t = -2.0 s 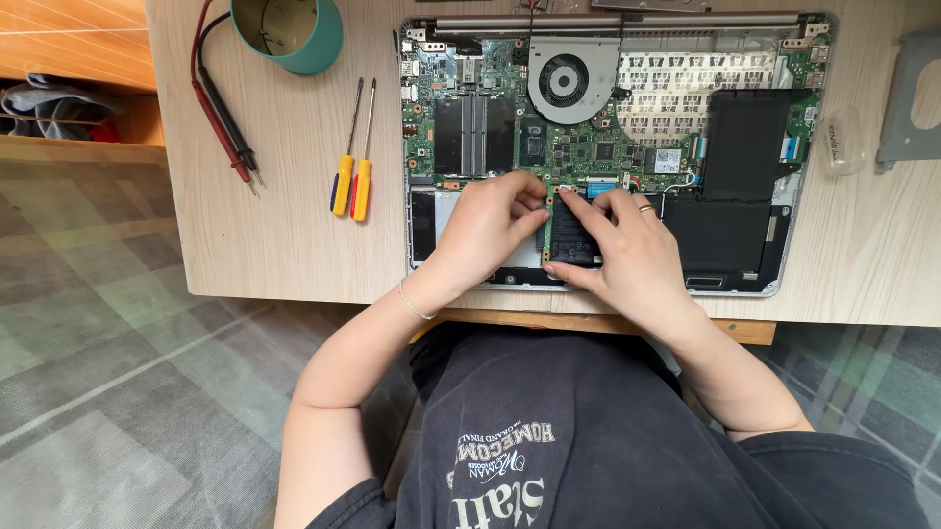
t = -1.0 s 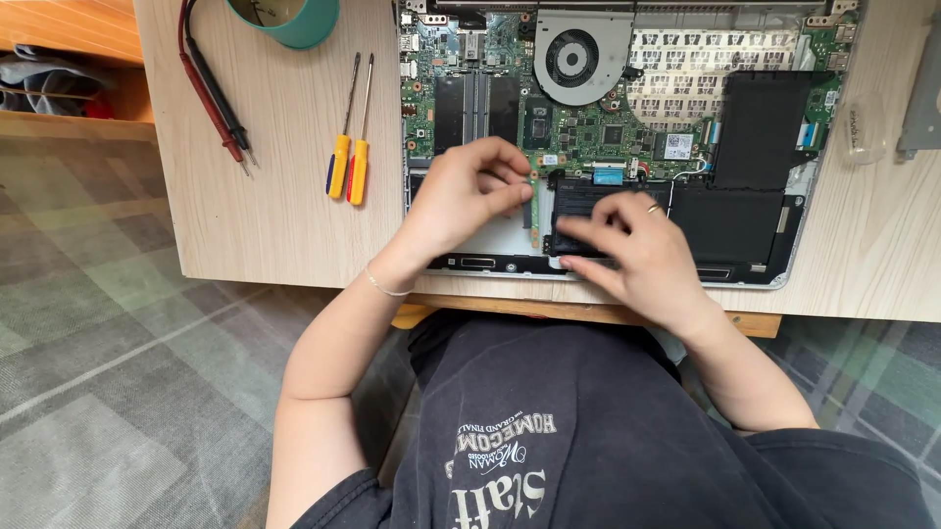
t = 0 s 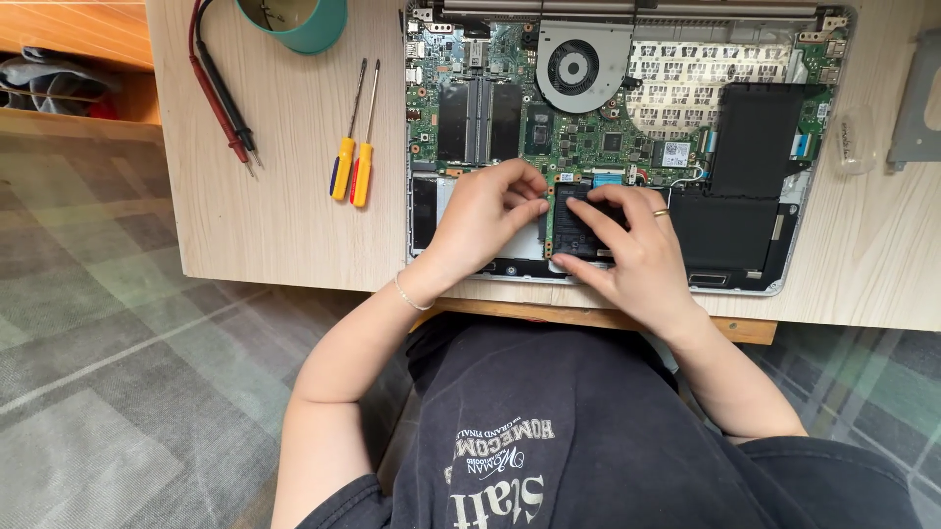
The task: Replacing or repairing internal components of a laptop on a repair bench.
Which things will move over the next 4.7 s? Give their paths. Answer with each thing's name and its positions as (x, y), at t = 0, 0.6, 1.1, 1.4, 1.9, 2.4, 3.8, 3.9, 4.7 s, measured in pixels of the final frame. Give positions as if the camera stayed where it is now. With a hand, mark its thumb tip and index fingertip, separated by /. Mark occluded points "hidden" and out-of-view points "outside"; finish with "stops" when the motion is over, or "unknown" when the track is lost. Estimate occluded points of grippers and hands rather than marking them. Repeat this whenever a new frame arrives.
right hand: (561, 256)/(574, 204) (548, 257)/(564, 187) (548, 255)/(582, 178) (548, 255)/(574, 180) (549, 256)/(578, 181) (548, 257)/(588, 187) (546, 250)/(569, 176) stops

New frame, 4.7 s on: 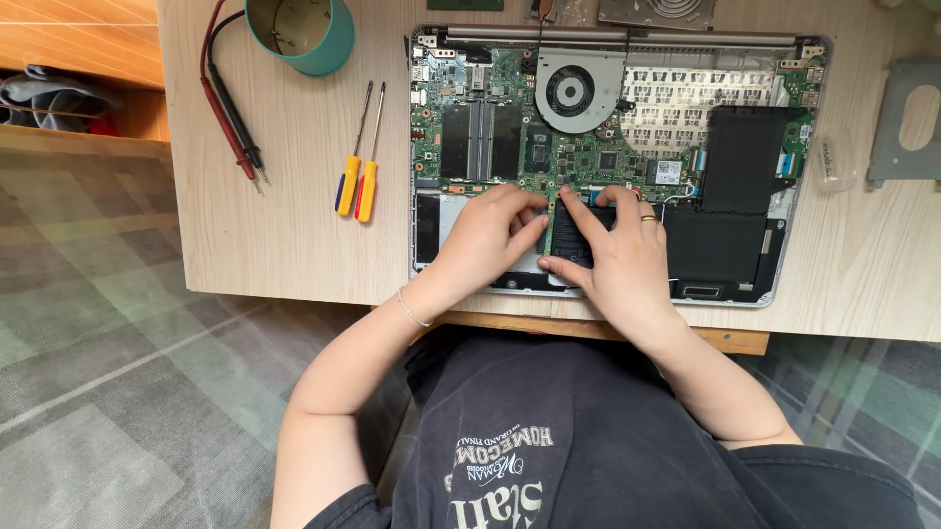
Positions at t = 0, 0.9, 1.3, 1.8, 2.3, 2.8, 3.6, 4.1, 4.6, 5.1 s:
left hand: (542, 223)/(540, 206) (529, 241)/(539, 229) (529, 237)/(538, 214) (529, 250)/(541, 207) (530, 252)/(539, 212) (530, 248)/(540, 207) (532, 249)/(541, 210) (464, 210)/(463, 166) (448, 195)/(445, 151) (438, 87)/(441, 70)
right hand: (544, 264)/(567, 195) (549, 262)/(564, 199) (549, 264)/(564, 199) (550, 267)/(562, 199) (558, 263)/(558, 199) (557, 259)/(561, 197) (544, 270)/(568, 200) (547, 272)/(569, 202) (557, 281)/(583, 213) (738, 265)/(764, 236)

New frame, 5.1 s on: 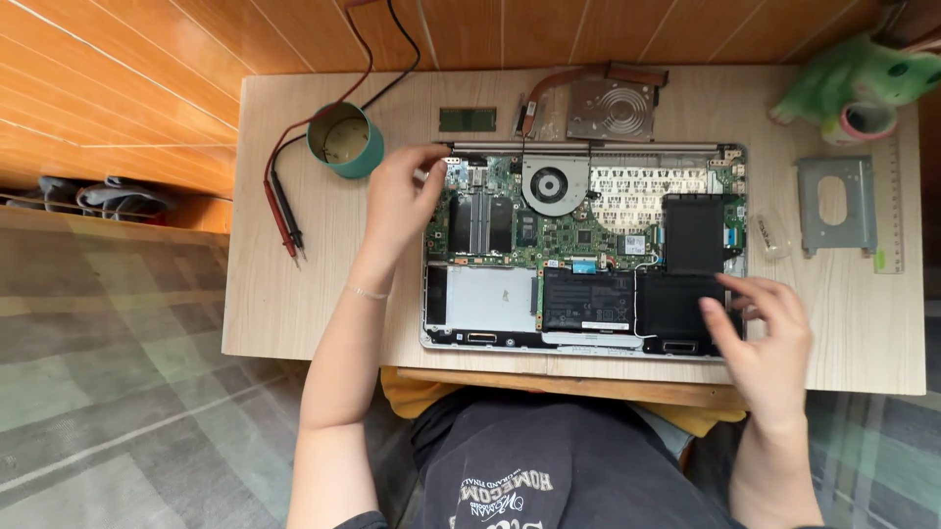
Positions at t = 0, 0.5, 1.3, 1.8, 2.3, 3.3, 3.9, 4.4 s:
metal hard drive bracket: (837, 204) (837, 204) (837, 204) (837, 204) (833, 184) (582, 220) (558, 200) (512, 199)
left hand: (444, 164)/(446, 152) (440, 129)/(442, 118) (442, 133)/(440, 122) (440, 133)/(437, 117) (443, 131)/(439, 116) (534, 204)/(547, 195) (513, 193)/(523, 184) (466, 194)/(465, 159)
right hand: (706, 303)/(724, 277) (749, 301)/(760, 291) (745, 300)/(756, 287) (841, 213)/(893, 200) (796, 211)/(890, 184) (607, 264)/(644, 165) (591, 251)/(643, 149) (586, 252)/(602, 187)

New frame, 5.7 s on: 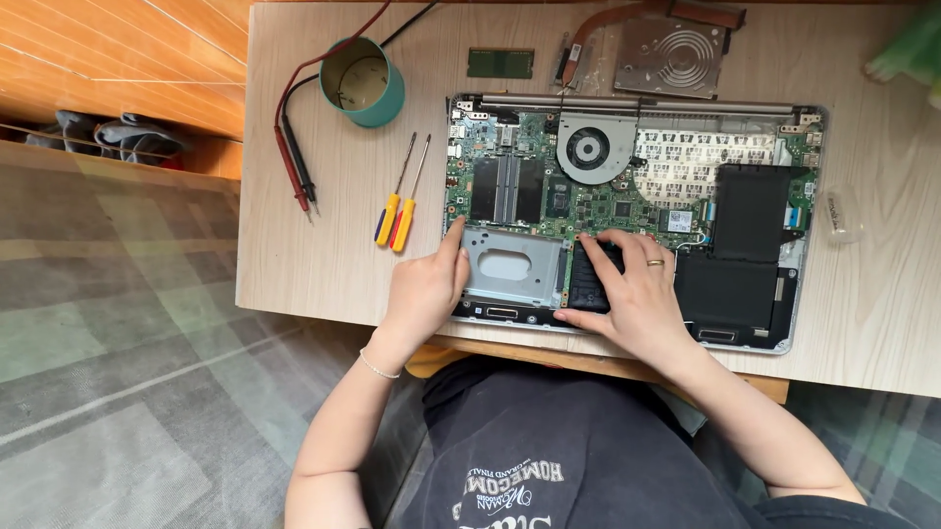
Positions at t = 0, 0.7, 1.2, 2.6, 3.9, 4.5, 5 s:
left hand: (466, 255)/(463, 218) (465, 255)/(459, 218) (469, 258)/(462, 221) (483, 254)/(487, 223) (469, 246)/(469, 226) (472, 246)/(469, 230) (470, 252)/(466, 237)
right hand: (560, 315)/(587, 241) (561, 310)/(586, 240) (563, 309)/(586, 239) (565, 301)/(583, 239) (566, 301)/(582, 241) (568, 299)/(583, 240) (579, 290)/(581, 240)

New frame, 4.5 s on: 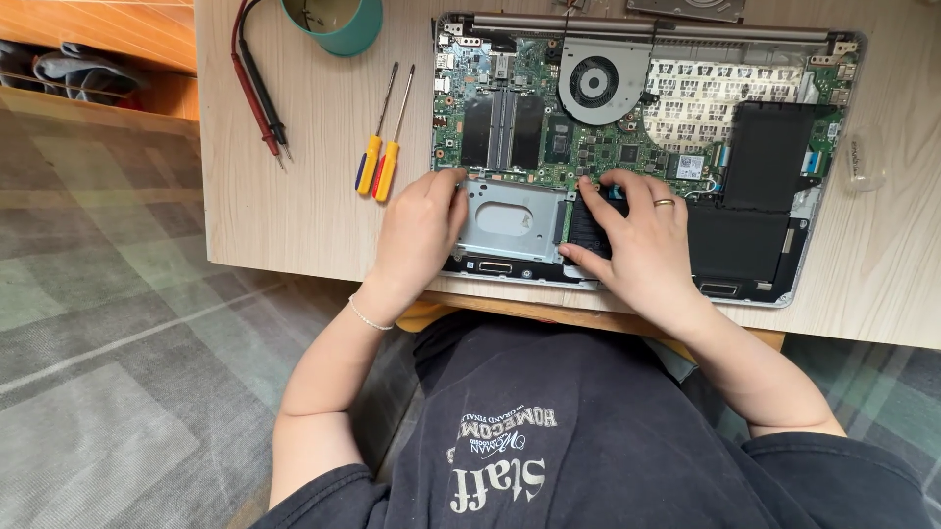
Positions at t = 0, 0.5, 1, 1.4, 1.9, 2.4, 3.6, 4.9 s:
left hand: (463, 193)/(461, 175) (462, 201)/(457, 183) (464, 202)/(460, 180) (463, 215)/(462, 184) (528, 252)/(553, 223) (550, 236)/(565, 194) (506, 248)/(508, 194) (475, 189)/(481, 158)
right hand: (567, 250)/(584, 186) (578, 241)/(583, 186) (578, 235)/(583, 185) (577, 224)/(585, 186) (578, 234)/(585, 187) (564, 258)/(585, 185) (551, 261)/(567, 196) (648, 237)/(687, 172)

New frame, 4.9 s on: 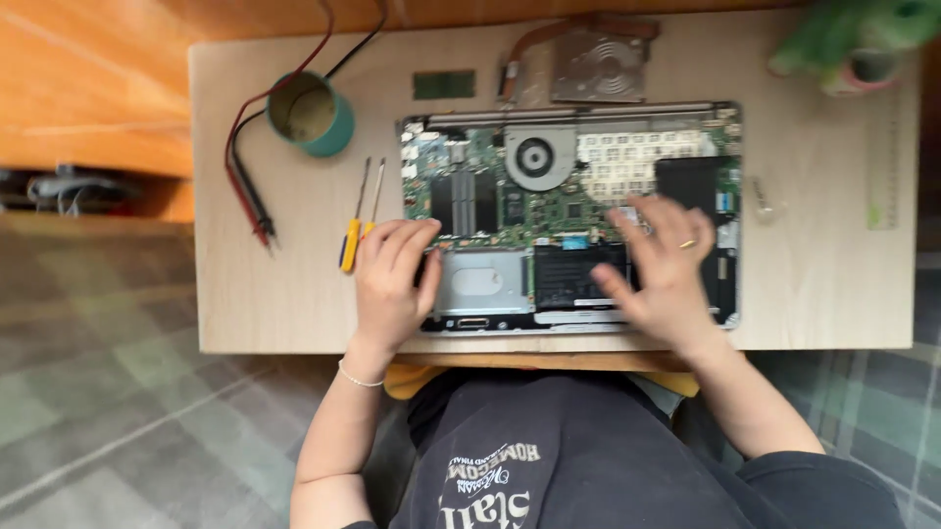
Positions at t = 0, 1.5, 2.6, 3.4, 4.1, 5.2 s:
small clear plastic screw container: (765, 198) (765, 198) (750, 188) (550, 215) (548, 213) (572, 200)
yellow and red screwdriver: (368, 231) (368, 231) hidden hidden (357, 234) (486, 254)
left hand: (436, 251)/(436, 225) (432, 135)/(433, 116) (436, 132)/(436, 112) (395, 128)/(389, 103) (363, 240)/(344, 233) (513, 242)/(504, 225)
right hand: (592, 273)/(612, 215) (630, 140)/(636, 100) (738, 214)/(768, 183) (564, 229)/(555, 199) (559, 236)/(555, 195) (573, 221)/(582, 184)

